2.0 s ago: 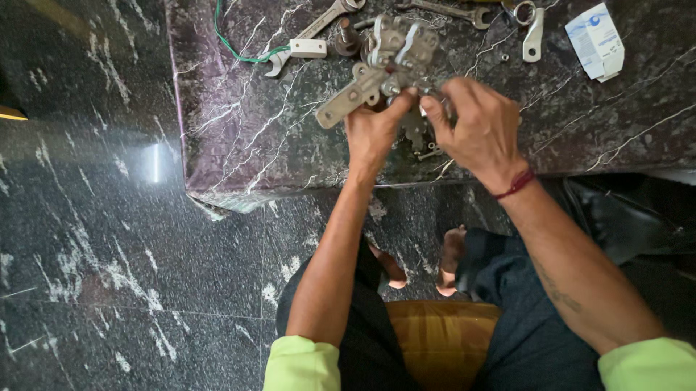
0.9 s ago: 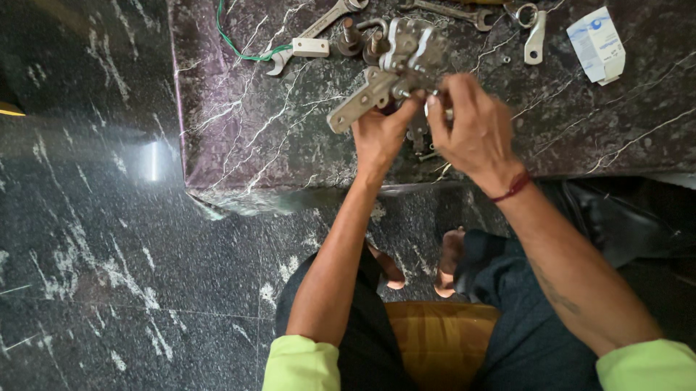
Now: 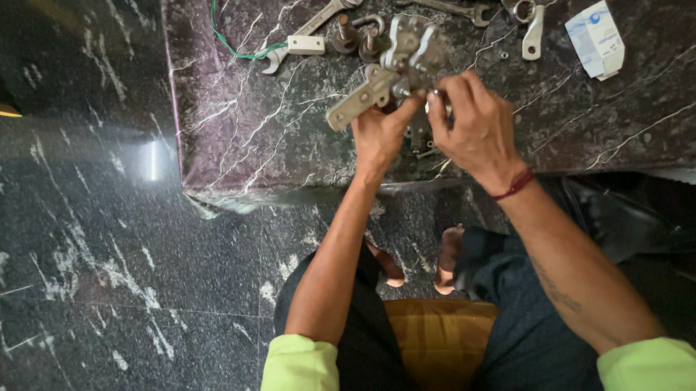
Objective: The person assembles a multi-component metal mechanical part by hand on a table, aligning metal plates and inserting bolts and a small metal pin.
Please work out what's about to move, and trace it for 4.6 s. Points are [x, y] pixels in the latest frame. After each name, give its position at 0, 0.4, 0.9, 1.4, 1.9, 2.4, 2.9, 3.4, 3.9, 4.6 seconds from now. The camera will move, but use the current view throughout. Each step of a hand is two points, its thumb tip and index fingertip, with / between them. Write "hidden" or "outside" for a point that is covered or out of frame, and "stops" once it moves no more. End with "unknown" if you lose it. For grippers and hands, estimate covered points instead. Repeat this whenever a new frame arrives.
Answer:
right hand: [433, 94]/[445, 94] [430, 98]/[449, 97] [425, 87]/[447, 107] [435, 103]/[450, 100] [443, 93]/[448, 90] [458, 91]/[446, 82] [456, 88]/[448, 89] [431, 92]/[442, 94] stops

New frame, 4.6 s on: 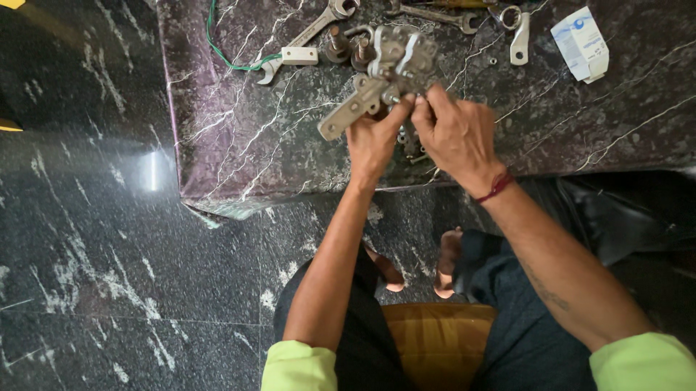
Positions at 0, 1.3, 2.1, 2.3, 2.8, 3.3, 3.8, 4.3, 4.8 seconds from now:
multi-armed metal clamp assembly: [388, 77] [394, 84] [402, 87] [400, 83] [410, 91] [398, 84] [392, 83] [402, 87] [407, 95]
left hand: [407, 99]/[403, 96] [410, 102]/[397, 88] [414, 108]/[404, 96] [413, 106]/[400, 86] [416, 110]/[402, 90] [416, 105]/[409, 96] [409, 104]/[402, 98] [411, 104]/[396, 83] [413, 110]/[400, 83]
right hand: [418, 100]/[430, 105] [431, 100]/[431, 102] [436, 87]/[437, 102] [430, 96]/[435, 100] [436, 104]/[436, 110] [430, 93]/[433, 94] [418, 101]/[418, 105] [428, 102]/[417, 106] [433, 107]/[429, 109]

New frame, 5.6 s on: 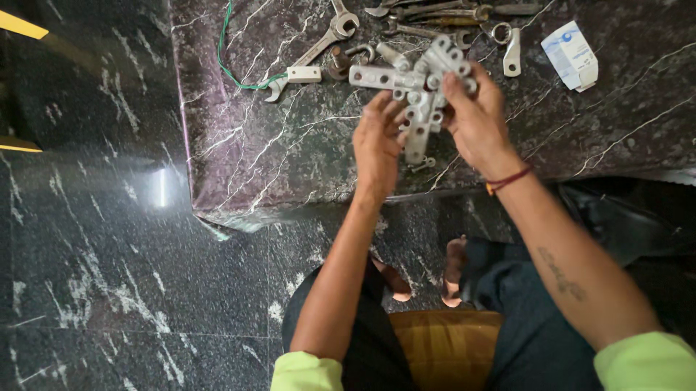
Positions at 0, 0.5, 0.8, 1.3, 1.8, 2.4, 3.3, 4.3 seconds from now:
multi-armed metal clamp assembly: [422, 87] [402, 96] [386, 90] [381, 81] [348, 78] [347, 73] [364, 80] [371, 78]
shiny silver cable lug: [512, 53] [512, 53] [512, 53] [512, 53] [516, 57] [490, 102] [432, 135] [423, 148]
left hand: [373, 104]/[389, 87] [386, 112]/[394, 109] [372, 107]/[380, 106] [365, 105]/[374, 103] [335, 101]/[340, 96] [332, 98]/[336, 89] [348, 101]/[356, 94] [361, 102]/[366, 94]
right hand: [449, 75]/[445, 68] [475, 66]/[450, 67] [545, 52]/[544, 33] [487, 90]/[477, 70] [514, 71]/[515, 66] [487, 79]/[494, 62] [448, 113]/[445, 108] [446, 114]/[434, 113]

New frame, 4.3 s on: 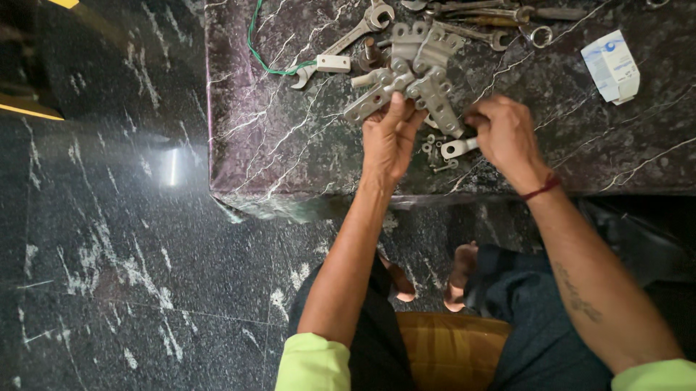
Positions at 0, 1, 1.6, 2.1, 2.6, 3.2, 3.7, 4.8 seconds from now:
multi-armed metal clamp assembly: [410, 74] [364, 67] [384, 76] [401, 76] [412, 77] [416, 77] [407, 78] [364, 73]
shiny silver cable lug: [460, 147] [460, 147] [460, 147] [460, 147] [460, 147] [460, 147] [460, 147] [497, 158]
dull grey cable lug: hidden [446, 120] [466, 97] [452, 105] [449, 104] [449, 105] [446, 105] [415, 85]
left hand: [398, 97]/[403, 90] [351, 86]/[358, 69] [392, 96]/[378, 76] [421, 103]/[394, 76] [431, 108]/[397, 86] [435, 109]/[402, 81] [431, 105]/[398, 82] [393, 90]/[370, 78]
right hand: [481, 116]/[469, 114] [448, 126]/[456, 108] [487, 86]/[466, 101] [464, 102]/[456, 103] [458, 102]/[456, 102] [458, 104]/[454, 103] [463, 99]/[462, 91] [491, 171]/[491, 150]

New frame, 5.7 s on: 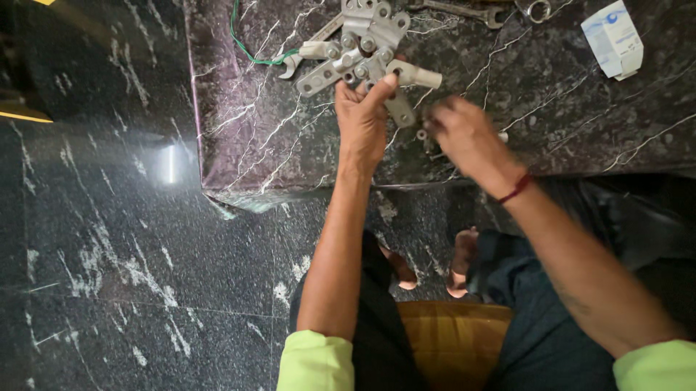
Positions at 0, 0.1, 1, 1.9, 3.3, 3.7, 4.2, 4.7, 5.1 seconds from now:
multi-armed metal clamp assembly: [362, 54] [364, 54] [408, 67] [423, 72] [411, 70] [409, 70] [412, 75] stops
dull grey cable lug: [414, 75] [416, 78] [445, 110] [455, 117] [447, 100] [447, 101] [449, 113] [449, 114] [457, 114]
left hand: [392, 78]/[371, 64] [390, 84]/[374, 59] [420, 106]/[406, 76] [434, 112]/[418, 77] [432, 98]/[411, 83] [433, 99]/[415, 81] [427, 103]/[423, 85] [425, 105]/[425, 87] [432, 107]/[433, 91]
right hand: [427, 122]/[423, 109] [438, 115]/[436, 104] [451, 99]/[445, 89] [456, 97]/[462, 78] [449, 88]/[450, 74] [451, 85]/[449, 75] [458, 93]/[438, 98] [454, 96]/[437, 105] [465, 92]/[441, 100]

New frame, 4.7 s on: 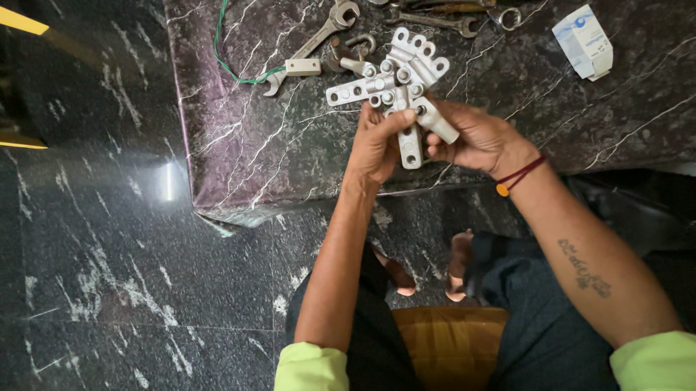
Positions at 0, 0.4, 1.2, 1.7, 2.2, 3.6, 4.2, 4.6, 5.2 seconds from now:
multi-armed metal clamp assembly: [398, 85] [400, 87] [391, 83] [395, 81] [390, 81] [412, 82] [380, 79] [399, 72] [376, 88]
dull grey cable lug: [435, 121] [443, 121] [433, 111] [427, 104] [418, 99] [445, 112] hidden hidden hidden
small steel bolt: [420, 110] [426, 111] [469, 84] [429, 101] [418, 102] hidden hidden hidden hidden
left hand: [410, 114]/[410, 95] [417, 115]/[417, 100] [411, 110]/[399, 87] [416, 110]/[402, 90] [411, 107]/[395, 89] [423, 117]/[404, 88] [395, 125]/[383, 97] [387, 116]/[395, 113] [391, 116]/[391, 115]
right hand: [438, 103]/[423, 112] [449, 99]/[426, 107] [484, 72]/[486, 73] [433, 101]/[444, 101] [424, 119]/[424, 107] [431, 116]/[434, 101] [401, 136]/[404, 118] [401, 143]/[400, 132] [401, 129]/[401, 120]

